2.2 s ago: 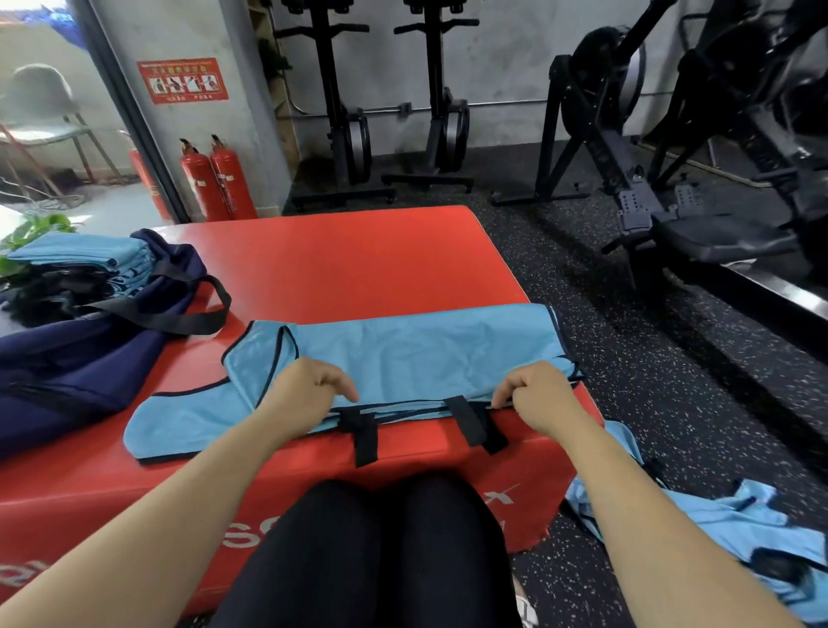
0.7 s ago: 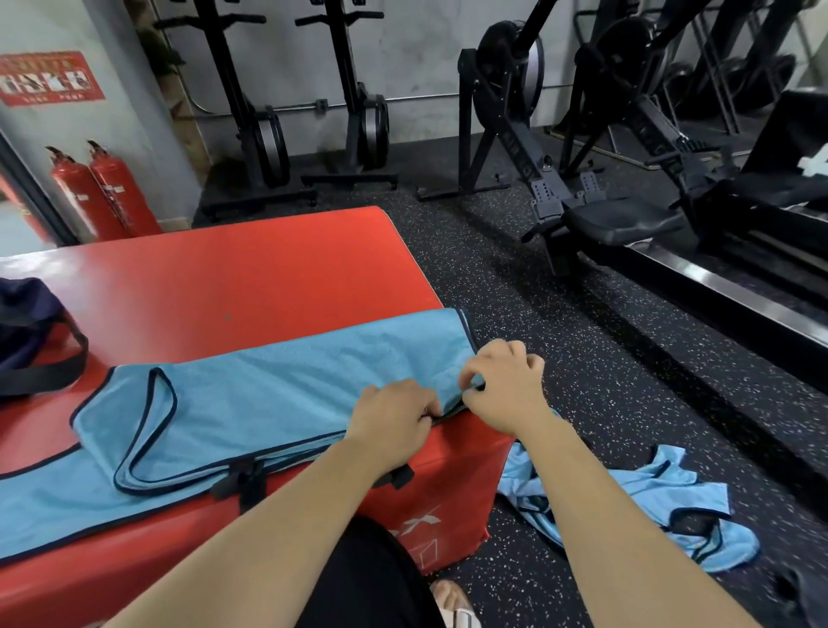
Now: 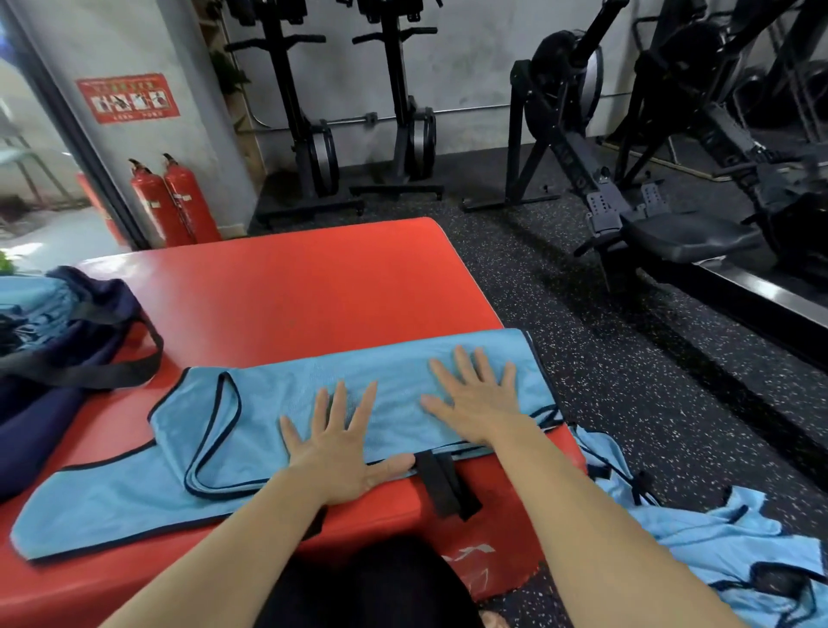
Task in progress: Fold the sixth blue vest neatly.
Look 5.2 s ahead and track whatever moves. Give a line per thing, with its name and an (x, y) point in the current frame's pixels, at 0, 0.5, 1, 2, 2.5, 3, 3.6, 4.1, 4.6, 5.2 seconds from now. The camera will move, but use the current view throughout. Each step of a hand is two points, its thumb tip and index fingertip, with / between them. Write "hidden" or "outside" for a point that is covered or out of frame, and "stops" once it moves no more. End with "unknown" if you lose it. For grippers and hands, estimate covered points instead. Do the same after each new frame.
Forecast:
light blue vest with black trim: (310, 408) (312, 409) (330, 419) (300, 434) (301, 433) (297, 434) (300, 435) (298, 438) (291, 439) (285, 444)
left hand: (412, 459)/(371, 383) (382, 426)/(369, 385) (236, 471)/(215, 432) (34, 505)/(19, 524) (23, 499)/outside (28, 517)/outside (110, 527)/(120, 470) (27, 508)/(23, 497) (12, 509)/outside outside
right hand: (423, 396)/(434, 358) (377, 396)/(393, 354) (359, 419)/(379, 380) (140, 517)/(170, 454) (140, 523)/(167, 459) (130, 523)/(161, 518) (161, 511)/(181, 496) (164, 532)/(196, 477) (157, 546)/(184, 482) (182, 501)/(171, 514)

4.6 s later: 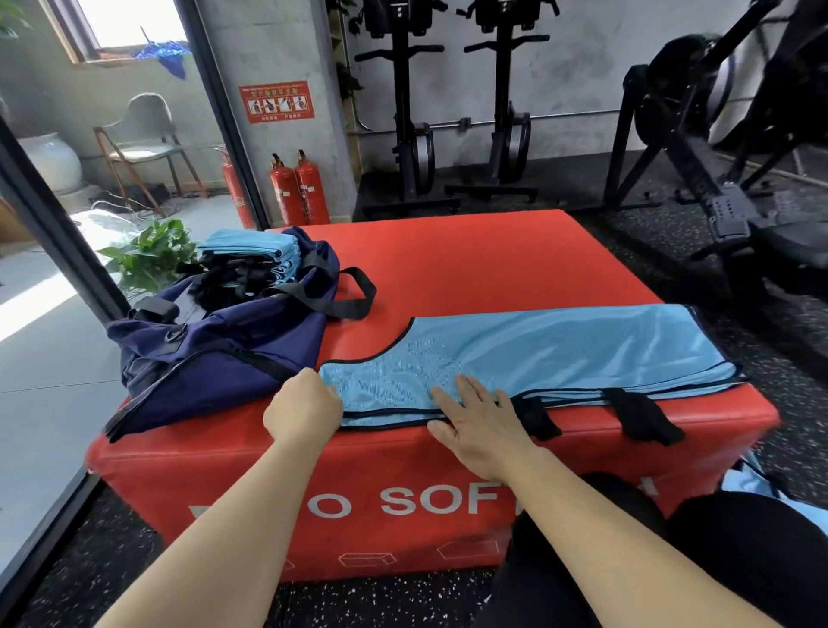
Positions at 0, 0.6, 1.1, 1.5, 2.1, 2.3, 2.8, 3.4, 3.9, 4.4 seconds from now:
light blue vest with black trim: (524, 359) (526, 360) (528, 363) (528, 363) (526, 362) (530, 360) (534, 364) (532, 361) (544, 356) (573, 353)
left hand: (322, 384)/(310, 390) (310, 410)/(313, 424) (331, 409)/(321, 419) (315, 414)/(308, 419) (422, 410)/(402, 368) (405, 395)/(386, 358) (332, 404)/(325, 403) (328, 322)/(323, 341) (486, 363)/(477, 366) (526, 323)/(528, 330)
right hand: (432, 421)/(432, 384) (445, 392)/(442, 399) (438, 402)/(441, 402) (431, 414)/(430, 409) (450, 406)/(479, 365) (450, 399)/(479, 359) (427, 402)/(444, 362) (429, 372)/(449, 336) (566, 391)/(562, 361) (602, 352)/(593, 369)

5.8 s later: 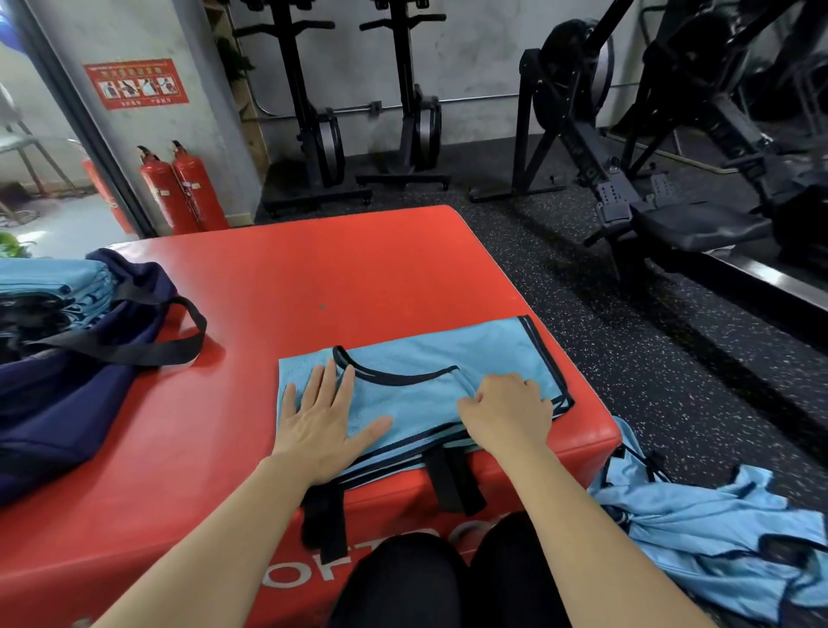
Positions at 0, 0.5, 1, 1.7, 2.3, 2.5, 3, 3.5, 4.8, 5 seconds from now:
light blue vest with black trim: (414, 404) (416, 392) (445, 394) (459, 391) (457, 391) (458, 390) (454, 385) (483, 373) (507, 370) (473, 382)
left hand: (387, 419)/(348, 361) (369, 363)/(346, 325) (405, 388)/(385, 348) (482, 403)/(448, 346) (496, 430)/(453, 345) (492, 422)/(450, 338) (483, 433)/(461, 372) (530, 420)/(503, 366) (524, 290)/(532, 294) (452, 309)/(462, 307)
right hand: (472, 396)/(481, 399) (501, 352)/(524, 361) (549, 381)/(575, 386) (551, 362)/(569, 352) (503, 394)/(526, 352) (509, 388)/(525, 349) (563, 398)/(583, 391) (603, 380)/(610, 382) (604, 348)/(627, 355) (531, 367)/(535, 364)

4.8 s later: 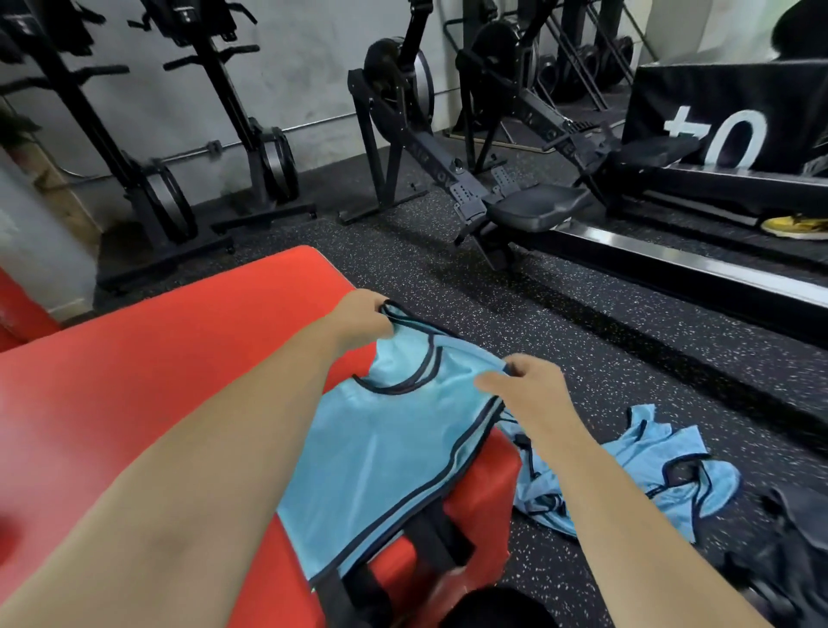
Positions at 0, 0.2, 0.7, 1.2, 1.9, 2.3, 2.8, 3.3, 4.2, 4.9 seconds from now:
light blue vest with black trim: (388, 434) (354, 463) (338, 458) (310, 480) (314, 488) (314, 493) (323, 486) (322, 490) (306, 453) (303, 493)
left hand: (386, 334)/(395, 336) (315, 379)/(323, 376) (304, 411)/(315, 408) (261, 443)/(279, 438) (288, 430)/(306, 415) (343, 546)/(307, 452) (351, 560)/(308, 433) (343, 556)/(298, 441) (256, 411)/(250, 403) (242, 534)/(261, 512)
right hand: (475, 379)/(496, 384) (406, 430)/(410, 424) (370, 525)/(373, 512) (317, 551)/(319, 538) (297, 550)/(314, 535) (329, 574)/(356, 470) (338, 478)/(331, 424) (310, 483)/(331, 409) (329, 398)/(330, 371) (356, 442)/(347, 439)

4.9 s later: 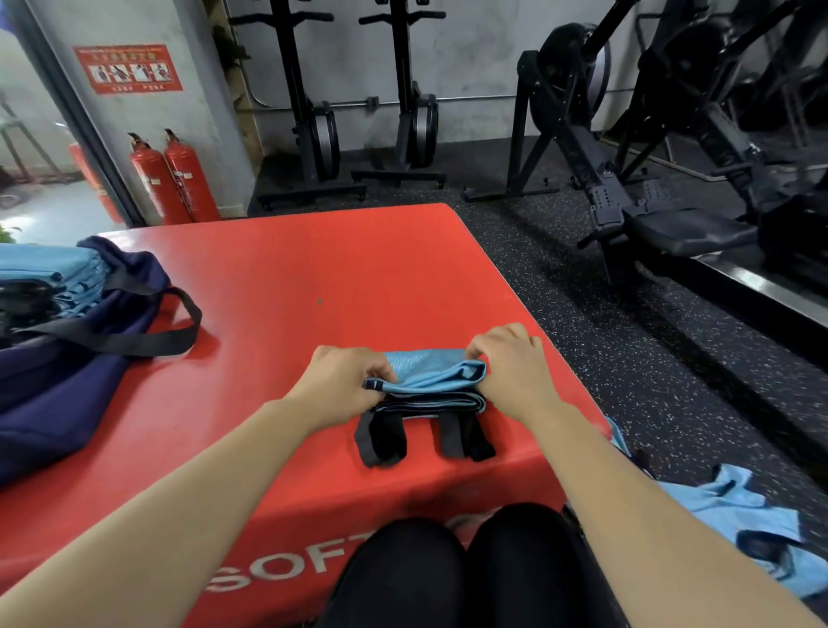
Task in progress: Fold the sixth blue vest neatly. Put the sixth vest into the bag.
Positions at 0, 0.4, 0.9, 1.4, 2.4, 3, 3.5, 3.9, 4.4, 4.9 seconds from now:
light blue vest with black trim: (424, 385) (425, 388) (425, 388) (416, 394) (416, 407) (424, 414) (308, 421) outside outside outside
left hand: (376, 394)/(393, 384) (367, 379)/(392, 369) (363, 376)/(391, 366) (408, 397)/(385, 359) (379, 401)/(360, 414) (379, 402)/(364, 406) (260, 404)/(262, 405) outside/(22, 410) outside outside
right hand: (474, 365)/(467, 360) (495, 380)/(481, 368) (500, 358)/(481, 356) (424, 403)/(433, 363) (474, 370)/(480, 376) (448, 372)/(465, 390) (352, 358)/(368, 360) (169, 396)/(174, 386) outside/(10, 244) (35, 327)/(25, 330)

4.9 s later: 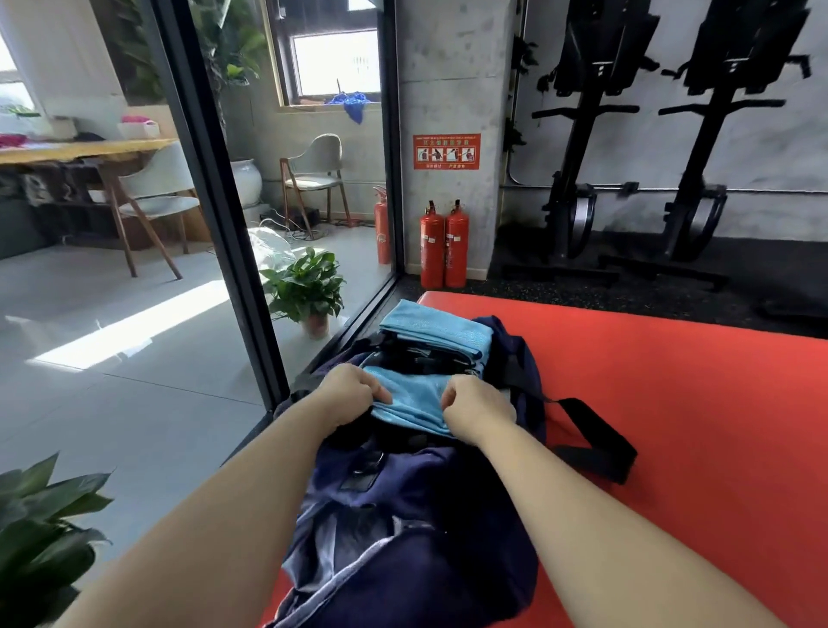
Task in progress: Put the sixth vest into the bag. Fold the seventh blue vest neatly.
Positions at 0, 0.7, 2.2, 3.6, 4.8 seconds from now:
light blue vest with black trim: (414, 401) (413, 425) (409, 430) (515, 540) hidden
left hand: (359, 401)/(386, 406) (353, 425)/(378, 394) (392, 439)/(386, 403) outside outside
right hand: (458, 407)/(443, 404) (445, 436)/(442, 436) (421, 455)/(421, 419) outside unknown

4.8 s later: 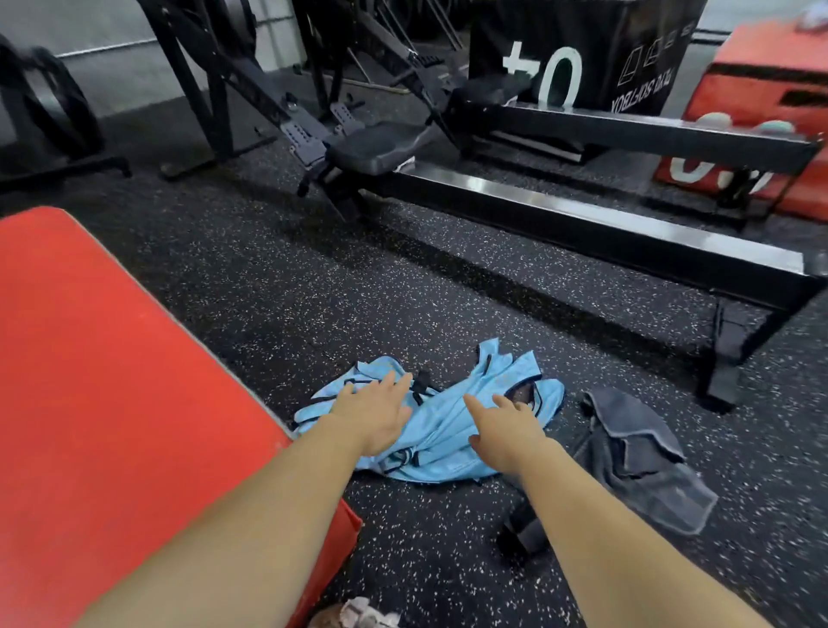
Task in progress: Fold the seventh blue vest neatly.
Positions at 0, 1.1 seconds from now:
left hand: (407, 403)/(408, 370) (397, 430)/(406, 398)
right hand: (474, 430)/(471, 389) (456, 419)/(453, 417)

